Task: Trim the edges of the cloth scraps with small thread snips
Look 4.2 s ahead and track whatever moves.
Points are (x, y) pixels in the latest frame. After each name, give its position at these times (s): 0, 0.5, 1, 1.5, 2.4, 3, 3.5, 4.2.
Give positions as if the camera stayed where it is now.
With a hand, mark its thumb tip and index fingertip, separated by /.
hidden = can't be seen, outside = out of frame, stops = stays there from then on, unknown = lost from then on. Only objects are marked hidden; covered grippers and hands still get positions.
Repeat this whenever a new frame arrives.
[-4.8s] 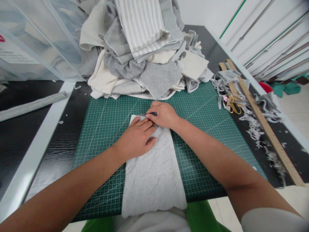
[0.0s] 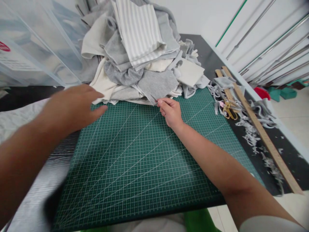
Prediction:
small blue thread snips: (158, 103) (173, 98) (174, 99) (169, 101) (160, 104) (161, 103) (159, 107) (152, 123)
gray cloth scrap with white reverse: (157, 84) (160, 85) (148, 138) (151, 156) (150, 158) (129, 132) (131, 131) (132, 129)
left hand: (107, 105)/(104, 99) (157, 104)/(155, 105) (166, 183)/(163, 184) (142, 145)/(143, 137) (132, 142)/(128, 143) (90, 119)/(94, 125) (140, 159)/(148, 157) (142, 156)/(147, 149)
right hand: (158, 100)/(157, 103) (177, 92)/(175, 95) (178, 90)/(174, 95) unknown

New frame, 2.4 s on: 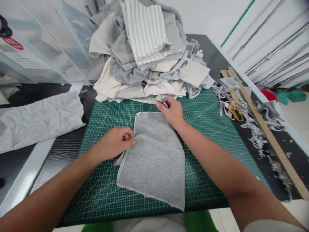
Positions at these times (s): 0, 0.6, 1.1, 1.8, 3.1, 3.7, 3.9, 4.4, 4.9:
small blue thread snips: (165, 103) (166, 102) (163, 106) (156, 122) (184, 95) (154, 125) (154, 129) (164, 140) (166, 144)
gray cloth scrap with white reverse: (154, 157) (134, 129) (136, 129) (136, 128) (145, 138) (136, 134) (135, 130) (132, 121) (131, 122)
left hand: (136, 140)/(132, 141) (98, 115)/(101, 121) (144, 157)/(151, 156) (146, 154)/(151, 148) (100, 146)/(102, 141) (156, 171)/(162, 155) (154, 164)/(162, 147) (147, 138)/(155, 129) (152, 141)/(157, 130)
right hand: (157, 104)/(160, 105) (158, 102)/(161, 106) (155, 106)/(159, 109) (154, 125)/(157, 126) (179, 98)/(184, 99) (150, 126)/(152, 121) (148, 134)/(151, 126) (157, 150)/(161, 137) (163, 151)/(166, 144)

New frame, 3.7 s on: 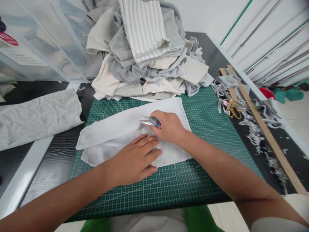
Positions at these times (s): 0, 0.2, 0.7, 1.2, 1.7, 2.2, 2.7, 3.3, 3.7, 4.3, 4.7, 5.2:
small blue thread snips: (152, 122) (153, 127) (163, 137) (165, 141) (163, 140) (160, 141) (157, 142) (158, 148) (163, 145) (157, 143) stops
gray cloth scrap with white reverse: (134, 131) (134, 127) (130, 118) (130, 119) (125, 117) stops
left hand: (155, 168)/(161, 152) (153, 161)/(161, 144) (145, 135)/(153, 126) (151, 139)/(156, 127) (141, 132)/(150, 126) (148, 137)/(156, 133) unknown
right hand: (149, 124)/(150, 118) (147, 131)/(150, 123) (155, 146)/(159, 134) (161, 148)/(164, 141) (161, 146)/(164, 139) (162, 145)/(163, 139) (160, 145)/(161, 141) (161, 150)/(163, 146) (162, 149)/(162, 144) (161, 145)/(161, 140) stops

